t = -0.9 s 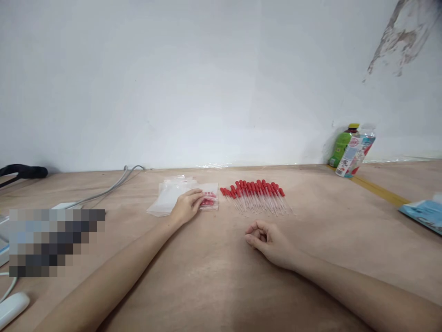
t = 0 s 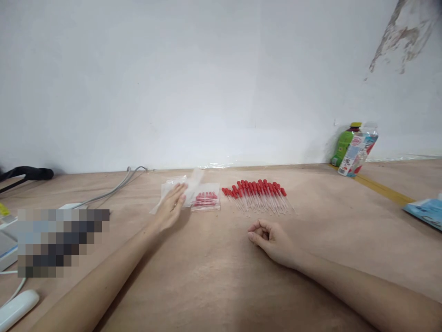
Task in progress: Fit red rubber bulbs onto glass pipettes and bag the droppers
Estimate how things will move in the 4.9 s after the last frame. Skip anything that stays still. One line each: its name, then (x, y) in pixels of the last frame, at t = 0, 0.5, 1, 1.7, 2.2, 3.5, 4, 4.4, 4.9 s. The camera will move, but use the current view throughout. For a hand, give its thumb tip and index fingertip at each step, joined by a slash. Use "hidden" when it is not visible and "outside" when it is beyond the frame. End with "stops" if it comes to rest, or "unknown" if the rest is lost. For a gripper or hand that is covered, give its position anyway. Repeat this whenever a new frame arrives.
clear zip bag: (186, 191) (240, 226) (235, 231) (235, 232) (236, 230) (236, 232) (238, 233) stops
glass dropper with red bulb: hidden hidden hidden (269, 208) (254, 225) (239, 241) (238, 244) stops
left hand: (185, 197)/(188, 186) (222, 250)/(231, 227) (217, 248)/(227, 231) (218, 248)/(227, 230) (218, 248)/(227, 224) (220, 252)/(230, 231) (219, 253)/(229, 237) (219, 251)/(232, 241) (219, 249)/(233, 244)
right hand: (250, 233)/(250, 235) (260, 201)/(258, 200) (238, 188)/(244, 190) (269, 198)/(277, 190) (267, 217)/(268, 215) (255, 227)/(249, 231) (256, 231)/(261, 226) (263, 212)/(265, 207) (263, 181)/(264, 183)

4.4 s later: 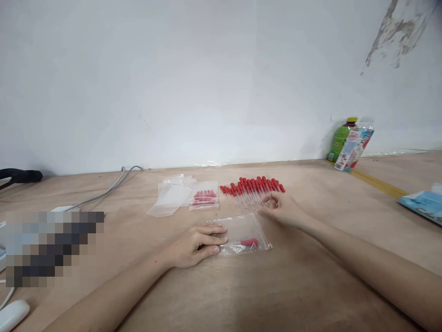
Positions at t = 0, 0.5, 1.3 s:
left hand: (219, 250)/(232, 240) (219, 249)/(234, 243) (220, 251)/(232, 231)
right hand: (262, 210)/(264, 204) (262, 178)/(263, 180) (273, 217)/(275, 218)

